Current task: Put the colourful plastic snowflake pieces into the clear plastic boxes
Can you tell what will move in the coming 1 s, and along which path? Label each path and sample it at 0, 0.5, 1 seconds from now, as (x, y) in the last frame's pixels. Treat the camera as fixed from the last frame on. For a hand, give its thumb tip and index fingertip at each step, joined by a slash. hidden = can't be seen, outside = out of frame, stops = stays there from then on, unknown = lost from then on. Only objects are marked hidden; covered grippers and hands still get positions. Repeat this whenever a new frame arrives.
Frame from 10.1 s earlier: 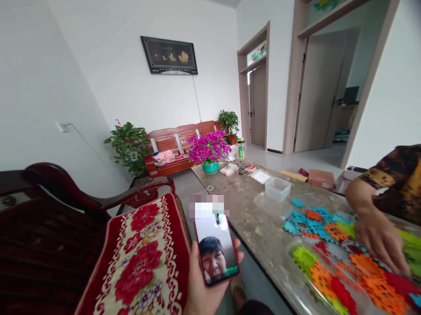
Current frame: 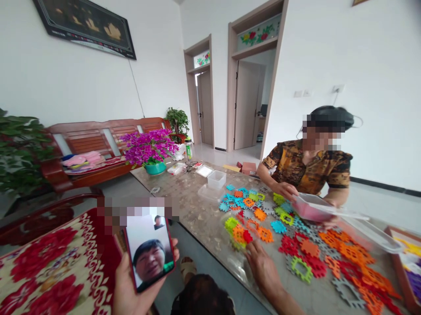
shallow clear plastic box: (239, 235) (242, 227) (245, 219)
left hand: (130, 253)/(152, 235) (137, 255)/(155, 238) (139, 251)/(156, 237)

